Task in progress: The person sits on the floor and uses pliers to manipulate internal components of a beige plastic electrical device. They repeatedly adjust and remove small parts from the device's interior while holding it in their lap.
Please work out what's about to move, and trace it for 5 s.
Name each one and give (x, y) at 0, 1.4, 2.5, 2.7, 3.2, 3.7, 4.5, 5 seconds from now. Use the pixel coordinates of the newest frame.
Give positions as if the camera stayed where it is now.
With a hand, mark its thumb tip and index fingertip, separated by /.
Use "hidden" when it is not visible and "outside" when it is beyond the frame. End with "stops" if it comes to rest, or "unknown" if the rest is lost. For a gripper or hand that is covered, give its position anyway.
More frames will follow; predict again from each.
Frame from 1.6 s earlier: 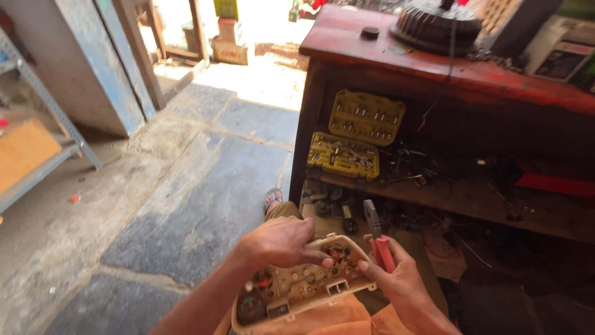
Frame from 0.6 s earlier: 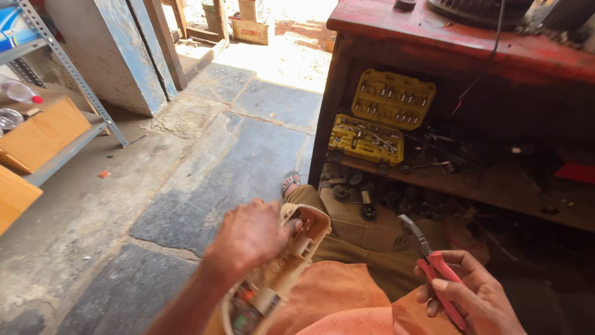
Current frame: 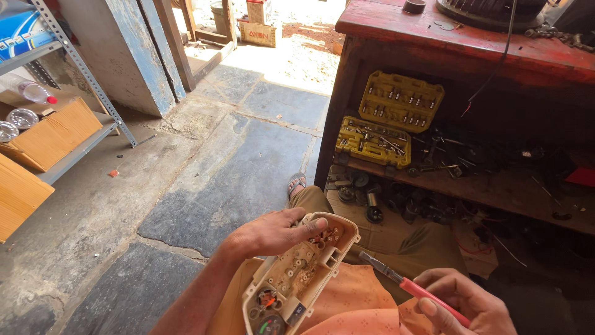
beige plastic instrument cluster housing: (299, 274) (233, 191) (208, 198) (206, 200) (244, 186) (298, 228) (319, 232) (322, 243)
red-handled pliers: (414, 289) (448, 266) (311, 228) (378, 247) (382, 215) (425, 252) (411, 249) (394, 257)
left hand: (324, 225)/(304, 216) (242, 222)/(203, 167) (233, 217)/(208, 196) (208, 233)/(193, 199) (234, 211)/(230, 175) (340, 215)/(325, 204) (352, 218)/(340, 202) (364, 208)/(352, 211)
right hand: (424, 298)/(426, 292) (467, 271)/(460, 277) (303, 223)/(309, 204) (327, 216)/(344, 211) (373, 231)/(393, 206) (426, 267)/(414, 261) (413, 255)/(402, 252) (398, 262)/(387, 265)

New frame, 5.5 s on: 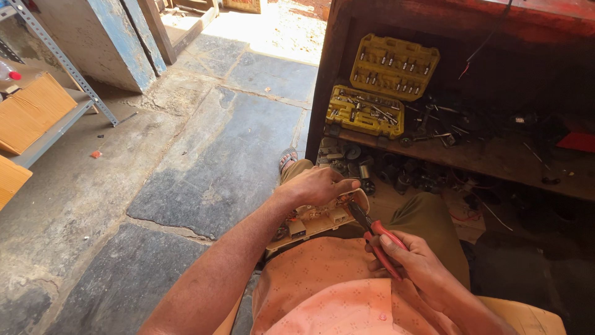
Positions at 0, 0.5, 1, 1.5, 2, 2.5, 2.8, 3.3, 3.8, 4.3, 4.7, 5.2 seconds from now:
red-handled pliers: (377, 234) (376, 234) (375, 234) (376, 233) (375, 231) (371, 231) (375, 233) (400, 209) (391, 211) (386, 213) (388, 222) (377, 235)
left hand: (358, 183)/(343, 190) (359, 183)/(345, 189) (360, 184)/(347, 189) (360, 184)/(346, 189) (361, 185)/(346, 191) (359, 184)/(347, 189) (357, 181)/(340, 190) (354, 186)/(359, 183) (364, 179)/(361, 180) (360, 189)/(355, 185) (361, 169)/(358, 177) (352, 186)/(350, 173)
right hand: (383, 235)/(369, 243) (384, 234)/(369, 241) (382, 233)/(368, 247) (378, 235)/(373, 251) (375, 242)/(387, 257) (374, 250)/(383, 242) (380, 251)/(380, 229) (394, 232)/(405, 214) (384, 235)/(396, 214) (406, 237)/(392, 210) (385, 237)/(388, 229) (385, 234)/(369, 247)

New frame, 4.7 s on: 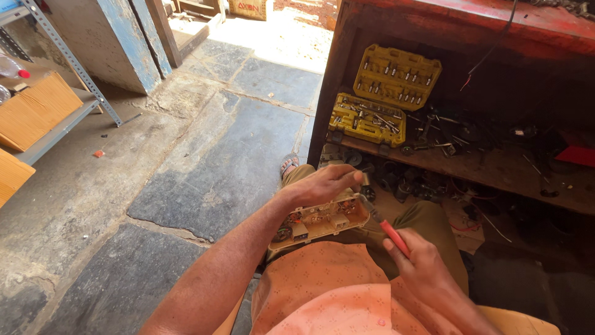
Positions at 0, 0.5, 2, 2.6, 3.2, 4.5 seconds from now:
red-handled pliers: (388, 229) (377, 242) (375, 238) (377, 231) (375, 242) (376, 239)
left hand: (362, 176)/(359, 183) (353, 193)/(352, 180) (357, 197)/(354, 183) stops
right hand: (385, 244)/(388, 237) (384, 241)/(369, 254) (376, 253)/(379, 242) (384, 252)/(385, 233) (385, 243)/(369, 253) (374, 244)/(375, 262)

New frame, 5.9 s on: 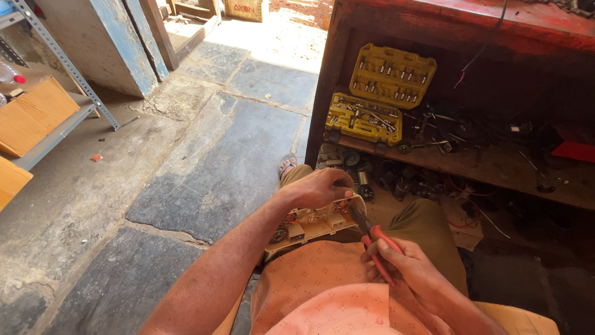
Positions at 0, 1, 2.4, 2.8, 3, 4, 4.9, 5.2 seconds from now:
right hand: (380, 240)/(367, 255) (380, 238)/(369, 254) (374, 247)/(385, 234) (374, 250)/(374, 255) (380, 240)/(365, 254) (382, 235)/(370, 252) (369, 249)/(377, 249) (371, 253)/(378, 234)

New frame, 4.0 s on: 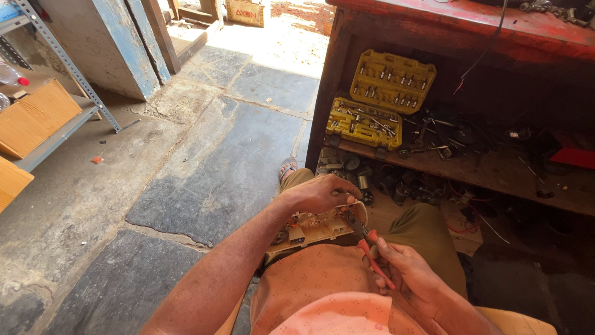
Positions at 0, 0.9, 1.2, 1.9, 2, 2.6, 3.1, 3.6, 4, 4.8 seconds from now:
red-handled pliers: (372, 245) (371, 242) (373, 241) (375, 235) (377, 235) (387, 222) (387, 232) (377, 241) (373, 243) (366, 250)
left hand: (354, 202)/(359, 196) (359, 208)/(360, 196) (359, 208)/(359, 195) (353, 204)/(353, 191) (352, 203)/(353, 191) (348, 202)/(347, 190) (348, 200)/(348, 190) (351, 201)/(352, 191) (354, 200)/(352, 192) (353, 201)/(356, 197)
right hand: (383, 239)/(370, 257) (369, 253)/(377, 254) (371, 257)/(378, 238) (394, 251)/(390, 235) (389, 250)/(391, 236) (384, 235)/(388, 229) (378, 241)/(375, 227) (370, 251)/(364, 241) (368, 248)/(365, 248) (366, 252)/(358, 257)

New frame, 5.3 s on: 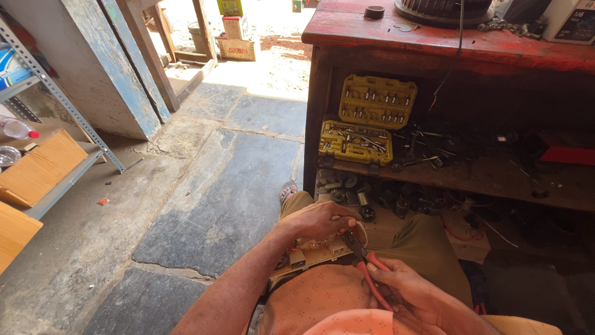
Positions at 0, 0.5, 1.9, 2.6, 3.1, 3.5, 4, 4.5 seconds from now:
left hand: (355, 223)/(357, 219) (354, 223)/(355, 217) (354, 222)/(352, 223) (339, 234)/(355, 212) (330, 226)/(338, 203) (325, 221)/(338, 201) (321, 227)/(339, 202) (327, 222)/(344, 203)
right hand: (369, 265)/(362, 274) (369, 267)/(367, 275) (378, 274)/(379, 254) (373, 267)/(377, 256) (371, 266)/(375, 256) (370, 270)/(375, 257) (369, 274)/(373, 263) (370, 267)/(373, 240)

